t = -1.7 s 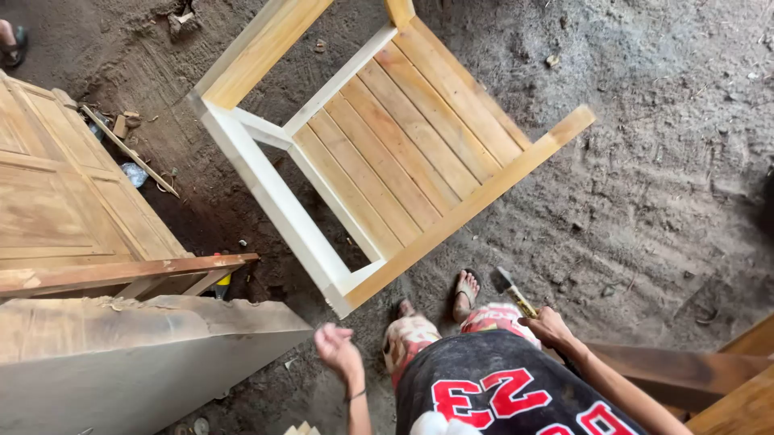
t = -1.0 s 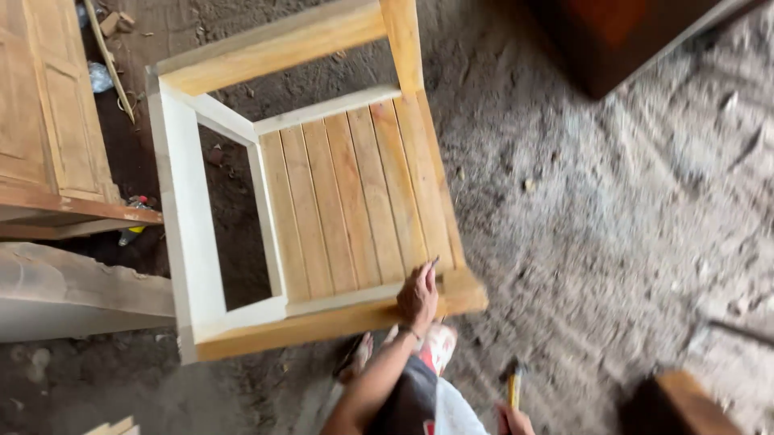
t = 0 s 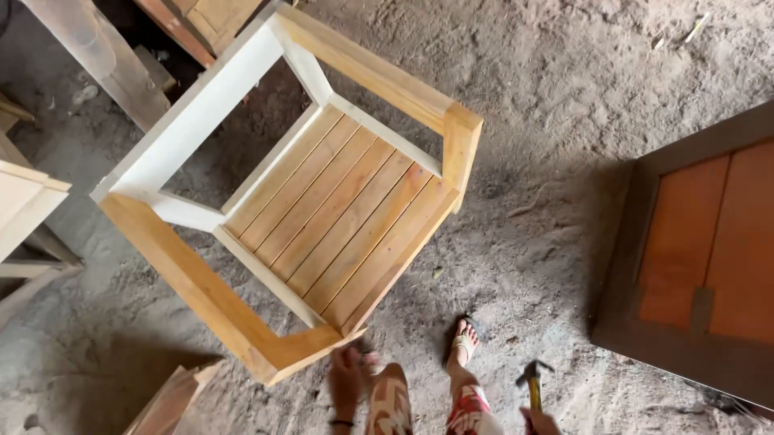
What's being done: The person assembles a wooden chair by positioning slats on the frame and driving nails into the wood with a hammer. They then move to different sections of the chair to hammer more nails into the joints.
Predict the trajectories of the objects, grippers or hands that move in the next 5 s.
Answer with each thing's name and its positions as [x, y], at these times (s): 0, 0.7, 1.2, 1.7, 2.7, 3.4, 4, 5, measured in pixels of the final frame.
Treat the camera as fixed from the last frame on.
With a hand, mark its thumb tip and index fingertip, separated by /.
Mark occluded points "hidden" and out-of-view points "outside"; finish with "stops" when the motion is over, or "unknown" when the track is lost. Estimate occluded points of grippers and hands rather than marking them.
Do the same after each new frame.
claw hammer with yellow and black handle: [535, 399] [480, 225] [474, 210] [463, 206] [465, 194] [464, 204] [474, 199] [482, 207]
large steel nail used as a punch: [373, 251] [416, 202] [422, 202] [421, 203] [422, 202] [422, 204] [424, 201] [406, 189]
left hand: [351, 349]/[349, 351] [412, 210]/[410, 209] [420, 209]/[417, 209] [419, 210]/[418, 210] [420, 212]/[419, 211] [421, 210]/[420, 211] [423, 206]/[420, 206] [402, 196]/[401, 197]
right hand: [508, 391]/[517, 407] [468, 218]/[469, 221] [464, 209]/[464, 210] [457, 207]/[460, 208] [458, 197]/[463, 196] [455, 202]/[457, 199] [465, 201]/[470, 202] [473, 209]/[476, 210]

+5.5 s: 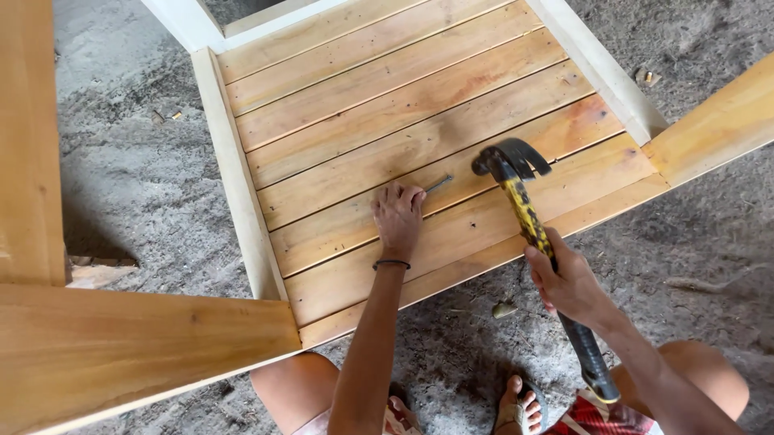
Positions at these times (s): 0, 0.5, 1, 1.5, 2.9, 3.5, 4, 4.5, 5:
claw hammer with yellow and black handle: [542, 251] [524, 236] [557, 174] [533, 201] [662, 156] [690, 168] [659, 180] [686, 142] [668, 167]
large steel nail used as a punch: [435, 185] [435, 187] [437, 187] [437, 187] [543, 102] [567, 142] stops
left hand: [422, 192]/[419, 194] [423, 194]/[421, 197] [423, 194]/[423, 200] [424, 198]/[423, 201] [529, 115]/[526, 116] [551, 145]/[546, 145] [548, 147]/[547, 144] [548, 142]/[546, 143] [555, 140]/[549, 140]
right hand: [528, 253]/[528, 256] [504, 235]/[505, 226] [550, 198]/[535, 177] [520, 206]/[514, 206] [660, 153]/[644, 173] [699, 150]/[665, 173] [655, 161]/[638, 191] [682, 155]/[658, 167] [671, 160]/[649, 177]

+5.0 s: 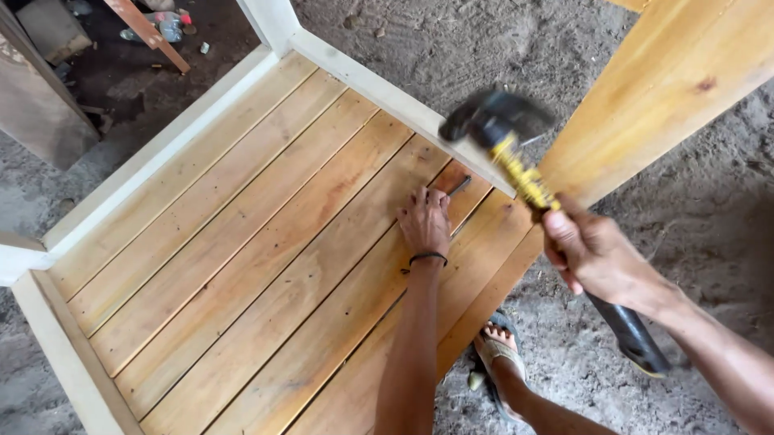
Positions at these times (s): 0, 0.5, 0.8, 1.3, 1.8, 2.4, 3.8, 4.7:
claw hammer with yellow and black handle: [548, 217] [576, 215] [559, 218] [543, 226] [548, 243] [667, 269] [709, 232] [555, 242]
large steel nail used as a punch: [456, 188] [455, 182] [456, 183] [454, 181] [455, 188] [467, 185] [501, 216] [323, 272]
left hand: [445, 196]/[440, 198] [445, 192]/[439, 195] [445, 196]/[440, 197] [444, 195]/[441, 196] [449, 201]/[442, 196] [459, 199]/[450, 201] [489, 228]/[485, 231] [323, 286]/[320, 284]
right hand: [547, 217]/[539, 227] [584, 223]/[565, 234] [560, 218]/[552, 239] [537, 206]/[528, 226] [534, 216]/[535, 224] [673, 300]/[639, 284] [655, 278]/[632, 264] [566, 264]/[549, 270]

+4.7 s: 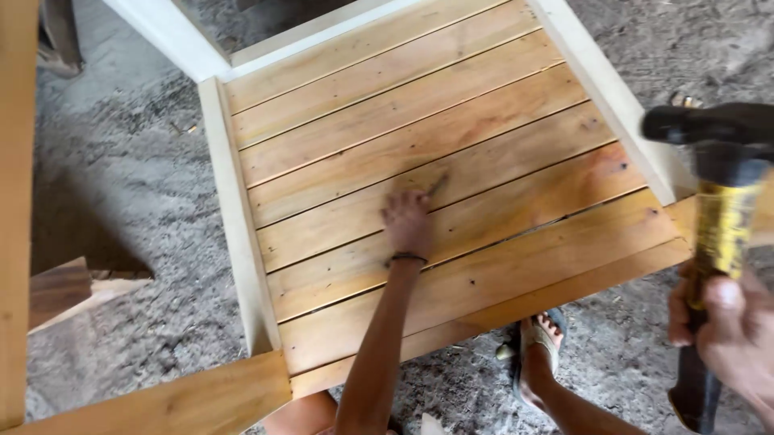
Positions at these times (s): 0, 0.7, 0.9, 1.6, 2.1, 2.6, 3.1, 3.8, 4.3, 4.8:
claw hammer with yellow and black handle: [716, 260] [520, 225] [505, 231] [502, 211] [540, 184] [510, 194] [468, 203] [479, 177] [507, 177] [493, 167]
large steel nail used as a punch: [435, 186] [420, 193] [421, 192] [423, 192] [413, 169] [401, 159] [398, 159] [404, 152] [399, 139] [378, 120]
left hand: [430, 197]/[427, 195] [409, 203]/[406, 201] [409, 202]/[407, 201] [410, 199]/[407, 199] [393, 176]/[388, 172] [387, 167]/[384, 167] [385, 165]/[384, 168] [387, 162]/[385, 165] [384, 146]/[380, 145] [364, 127]/[361, 128]
right hand: [717, 284]/[685, 284] [521, 227]/[523, 249] [498, 225]/[505, 247] [493, 221]/[493, 234] [542, 197]/[529, 211] [514, 191]/[503, 212] [454, 179]/[462, 203] [467, 157]/[474, 185] [507, 157]/[499, 184] [491, 150]/[486, 176]

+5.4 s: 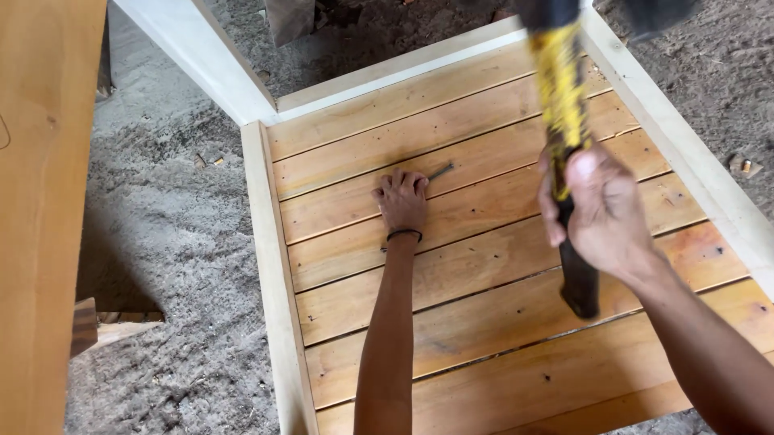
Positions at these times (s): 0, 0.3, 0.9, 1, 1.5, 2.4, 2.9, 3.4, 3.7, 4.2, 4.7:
claw hammer with yellow and black handle: [568, 139] [526, 218] [605, 255] [612, 252] [595, 219] [630, 245] [577, 218] [495, 164] [537, 23] [548, 153] [551, 197]
large steel nail used as a punch: [438, 173] [440, 172] [426, 171] [419, 183] [498, 154] [433, 153] [430, 147] [428, 147] [431, 147] [433, 154] [402, 103]
left hand: [425, 181]/[421, 182] [426, 180]/[423, 182] [416, 187]/[411, 187] [409, 196]/[404, 196] [482, 165]/[477, 169] [418, 164]/[414, 163] [418, 157]/[416, 157] [418, 155]/[417, 155] [419, 156]/[418, 157] [422, 165]/[420, 165] [394, 115]/[392, 117]
right hand: [576, 157]/[543, 169] [511, 186]/[517, 210] [593, 219]/[593, 249] [597, 220]/[596, 250] [576, 173]/[579, 212] [618, 234]/[625, 265] [573, 202]/[564, 236] [489, 140]/[489, 166] [542, 28]/[513, 81] [550, 139]/[542, 174] [526, 196]/[535, 208]

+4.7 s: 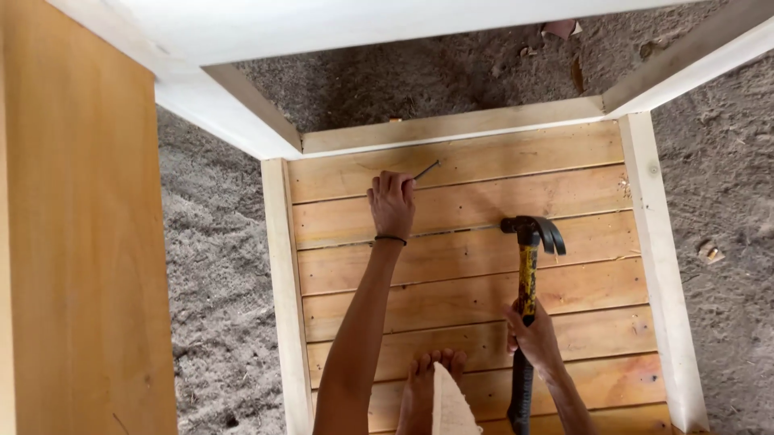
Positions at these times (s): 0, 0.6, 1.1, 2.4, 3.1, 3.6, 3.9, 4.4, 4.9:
claw hammer with yellow and black handle: [526, 312] [530, 305] [592, 234] [573, 330] [683, 216] [705, 189] [632, 232] [692, 311] [672, 343]
large steel nail used as a punch: [426, 170] [443, 173] [444, 173] [593, 144] [593, 145] [594, 144] [588, 151] [631, 184] [607, 188]
left hand: [415, 182]/[413, 182] [429, 177]/[428, 178] [429, 179]/[428, 180] [576, 146]/[574, 147] [575, 145]/[573, 146] [573, 149]/[574, 148] [574, 148]/[573, 149] [618, 183]/[622, 168] [590, 192]/[586, 191]
right hand: [507, 305]/[512, 313] [516, 294]/[519, 309] [551, 256]/[526, 253] [578, 330]/[556, 349] [689, 224]/[645, 237] [710, 200]/[661, 214] [648, 205]/[625, 230] [711, 319]/[652, 323] [692, 352]/[637, 356]

